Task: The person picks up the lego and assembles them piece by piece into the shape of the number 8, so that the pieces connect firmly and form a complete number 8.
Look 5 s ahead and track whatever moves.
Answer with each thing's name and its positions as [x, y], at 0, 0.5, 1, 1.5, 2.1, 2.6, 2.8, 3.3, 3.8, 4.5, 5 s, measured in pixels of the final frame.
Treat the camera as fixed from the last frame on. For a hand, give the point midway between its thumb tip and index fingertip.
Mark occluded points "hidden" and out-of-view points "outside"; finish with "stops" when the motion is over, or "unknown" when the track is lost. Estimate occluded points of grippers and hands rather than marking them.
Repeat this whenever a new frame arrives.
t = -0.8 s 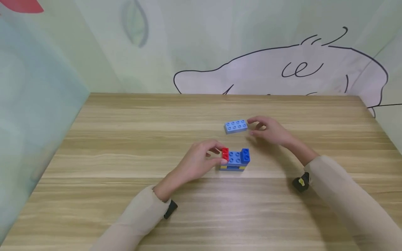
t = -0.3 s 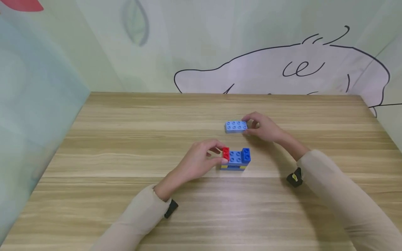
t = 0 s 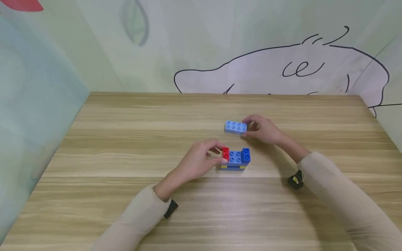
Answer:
light blue eight-stud brick: [236, 128] [241, 132] [242, 136] [237, 150] stops
right hand: [235, 129] [239, 132] [242, 139] [238, 152] stops

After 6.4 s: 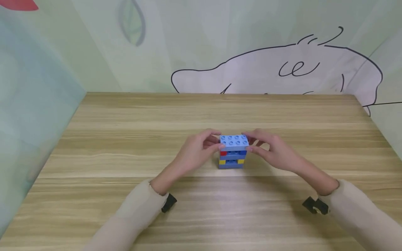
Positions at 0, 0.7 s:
light blue eight-stud brick: [234, 142] [230, 128]
blue, yellow and red brick assembly: [232, 160] [229, 148]
left hand: [216, 141] [210, 133]
right hand: [237, 142] [230, 129]

